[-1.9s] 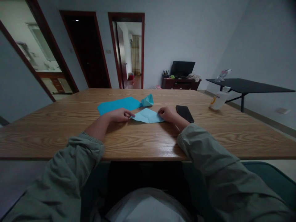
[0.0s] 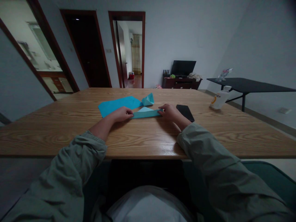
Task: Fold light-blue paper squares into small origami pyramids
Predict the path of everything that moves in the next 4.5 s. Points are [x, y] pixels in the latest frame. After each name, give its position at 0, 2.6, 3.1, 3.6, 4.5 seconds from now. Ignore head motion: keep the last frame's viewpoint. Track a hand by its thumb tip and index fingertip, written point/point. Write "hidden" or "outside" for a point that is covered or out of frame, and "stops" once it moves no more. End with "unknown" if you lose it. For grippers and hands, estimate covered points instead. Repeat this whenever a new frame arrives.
light-blue folded origami paper: [146, 113] [149, 115] [149, 115] [148, 112] [147, 105]
left hand: [134, 116]/[133, 117] [143, 123]/[146, 117] [143, 122]/[145, 117] [141, 117]/[143, 116] [144, 106]/[144, 98]

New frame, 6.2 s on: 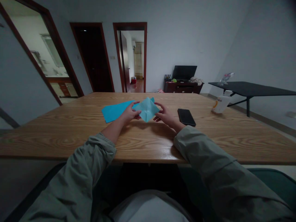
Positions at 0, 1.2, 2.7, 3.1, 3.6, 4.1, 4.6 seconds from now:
light-blue folded origami paper: [147, 110] [148, 111] [147, 109] [150, 113] [151, 116] [150, 115] [152, 112]
left hand: [143, 112]/[140, 103] [145, 118]/[144, 112] [146, 111]/[146, 109] [146, 118]/[149, 116] [148, 120]/[151, 117] [146, 118]/[144, 114] [145, 112]/[143, 112]
right hand: [154, 114]/[154, 104] [154, 114]/[151, 110] [149, 116]/[149, 113] [154, 110]/[151, 107] [152, 115]/[150, 114] [153, 115]/[151, 113] [156, 109]/[153, 107]

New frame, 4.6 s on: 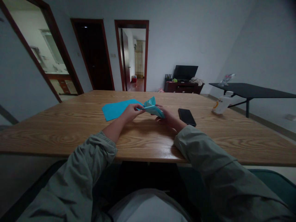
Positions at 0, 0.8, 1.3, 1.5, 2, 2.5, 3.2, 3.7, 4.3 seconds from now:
light-blue folded origami paper: [153, 110] [149, 109] [145, 112] [146, 109] [150, 108] [148, 112] [149, 111] [149, 111] [148, 113]
left hand: [146, 111]/[144, 110] [146, 112]/[145, 108] [146, 110]/[145, 109] [144, 103]/[147, 108] [153, 113]/[153, 107] [147, 111]/[150, 106] [147, 108]/[147, 104] [149, 114]/[148, 109] [149, 115]/[148, 114]
right hand: [157, 107]/[154, 106] [154, 112]/[153, 108] [149, 121]/[146, 109] [149, 116]/[148, 105] [150, 115]/[146, 110] [152, 113]/[148, 105] [156, 113]/[150, 105] [152, 113]/[151, 112] [150, 115]/[148, 108]

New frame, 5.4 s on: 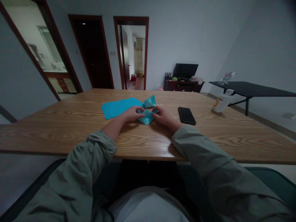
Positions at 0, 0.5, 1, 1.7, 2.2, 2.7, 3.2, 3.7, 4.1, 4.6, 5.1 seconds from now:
light-blue folded origami paper: [147, 117] [147, 117] [146, 117] [146, 116] [147, 116] [152, 112] [151, 109] [162, 100] [170, 90] [165, 103] [166, 102]
bright blue paper sheet: [119, 107] [119, 107] [119, 107] [119, 107] [119, 107] [119, 107] [119, 107] [124, 105] [124, 106] [124, 105] [128, 110]
left hand: [145, 115]/[145, 113] [139, 116]/[142, 115] [135, 116]/[141, 116] [135, 116]/[141, 116] [136, 114]/[141, 115] [139, 107]/[140, 107] [122, 111]/[123, 109] [123, 112]/[124, 110] [124, 112]/[124, 110] [124, 112]/[124, 110] [126, 114]/[122, 108]
right hand: [152, 114]/[152, 113] [155, 114]/[152, 114] [156, 114]/[153, 116] [155, 116]/[153, 117] [155, 115]/[154, 116] [160, 111]/[160, 112] [162, 113]/[162, 111] [163, 106]/[164, 106] [171, 100]/[171, 97] [171, 103]/[172, 98] [168, 105]/[167, 104]

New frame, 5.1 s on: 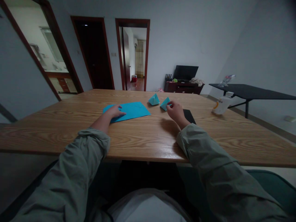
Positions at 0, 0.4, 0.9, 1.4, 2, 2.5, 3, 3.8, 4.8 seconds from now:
bright blue paper sheet: [128, 111] [138, 116] [143, 117] [150, 120] [144, 121] [145, 123] [145, 124] [143, 119] [149, 117]
left hand: [126, 114]/[122, 109] [134, 120]/[133, 114] [140, 123]/[139, 117] [149, 122]/[152, 121] [135, 114]/[136, 109] [138, 110]/[136, 105] unknown

